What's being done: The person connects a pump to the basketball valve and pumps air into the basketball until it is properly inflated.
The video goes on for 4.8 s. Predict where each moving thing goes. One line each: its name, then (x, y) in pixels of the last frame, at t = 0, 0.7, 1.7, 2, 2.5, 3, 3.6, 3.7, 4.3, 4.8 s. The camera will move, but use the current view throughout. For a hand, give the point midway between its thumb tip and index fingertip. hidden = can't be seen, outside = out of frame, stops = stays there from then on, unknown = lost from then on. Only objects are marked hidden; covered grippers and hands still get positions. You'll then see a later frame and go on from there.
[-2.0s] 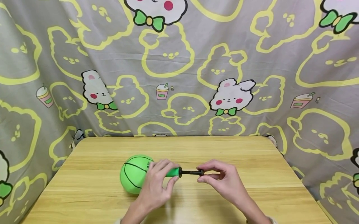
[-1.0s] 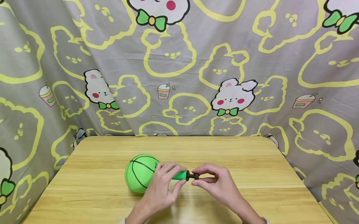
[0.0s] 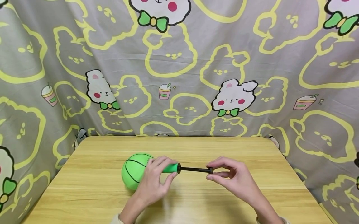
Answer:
green and black hand pump: (177, 168) (178, 169) (179, 175) (180, 176) (179, 172) (176, 167) (177, 169) (177, 170) (179, 176) (179, 175)
left hand: (178, 170) (179, 171) (185, 177) (187, 178) (183, 174) (176, 169) (179, 171) (179, 171) (186, 178) (186, 177)
right hand: (209, 175) (212, 175) (195, 179) (193, 180) (200, 178) (212, 174) (208, 174) (206, 175) (194, 180) (193, 181)

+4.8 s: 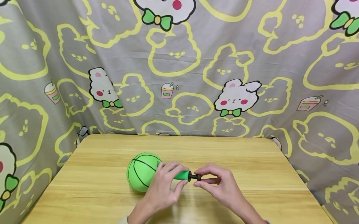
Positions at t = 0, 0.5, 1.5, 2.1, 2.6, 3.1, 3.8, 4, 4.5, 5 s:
green and black hand pump: (182, 175) (181, 170) (180, 168) (180, 172) (181, 174) (182, 171) (181, 167) (181, 167) (181, 169) (180, 172)
left hand: (189, 177) (184, 172) (181, 170) (185, 173) (188, 177) (186, 173) (181, 169) (181, 169) (183, 171) (186, 174)
right hand: (196, 181) (207, 177) (211, 174) (200, 176) (195, 179) (204, 177) (218, 174) (217, 174) (209, 175) (198, 177)

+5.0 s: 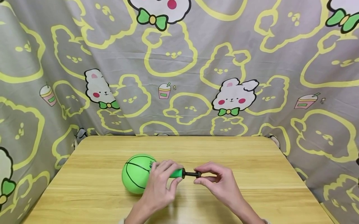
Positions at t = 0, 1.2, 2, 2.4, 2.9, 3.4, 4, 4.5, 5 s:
left hand: (183, 175) (183, 173) (180, 171) (180, 171) (183, 174) (187, 178) (184, 174) (178, 169) (178, 169)
right hand: (196, 177) (206, 178) (216, 175) (210, 175) (200, 177) (193, 179) (201, 178) (213, 175) (214, 175)

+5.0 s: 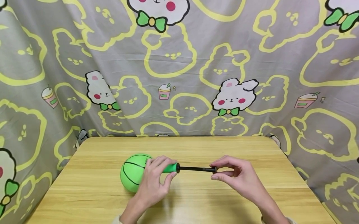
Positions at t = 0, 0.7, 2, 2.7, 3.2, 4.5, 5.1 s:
green and black hand pump: (177, 167) (179, 171) (180, 171) (178, 169) (179, 170) (181, 176) (180, 171)
left hand: (178, 169) (182, 173) (183, 174) (179, 170) (181, 172) (188, 178) (182, 173)
right hand: (214, 175) (205, 176) (204, 178) (215, 174) (209, 175) (195, 181) (209, 177)

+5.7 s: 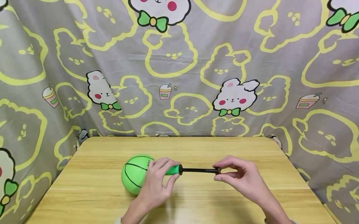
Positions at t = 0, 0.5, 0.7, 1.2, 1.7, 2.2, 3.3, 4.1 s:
green and black hand pump: (179, 169) (180, 173) (181, 174) (181, 178) (181, 175) (179, 169) (181, 173) (181, 179)
left hand: (181, 171) (184, 174) (185, 176) (189, 180) (186, 176) (181, 171) (184, 174) (189, 181)
right hand: (217, 175) (207, 177) (203, 178) (194, 181) (201, 179) (215, 176) (208, 178) (194, 182)

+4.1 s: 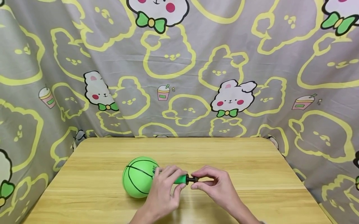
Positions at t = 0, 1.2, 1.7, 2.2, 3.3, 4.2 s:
green and black hand pump: (179, 179) (177, 170) (177, 170) (178, 174) (180, 176) (178, 170)
left hand: (187, 181) (178, 172) (178, 172) (182, 176) (186, 177) (179, 171)
right hand: (192, 182) (215, 178) (212, 177) (202, 178) (200, 181) (215, 177)

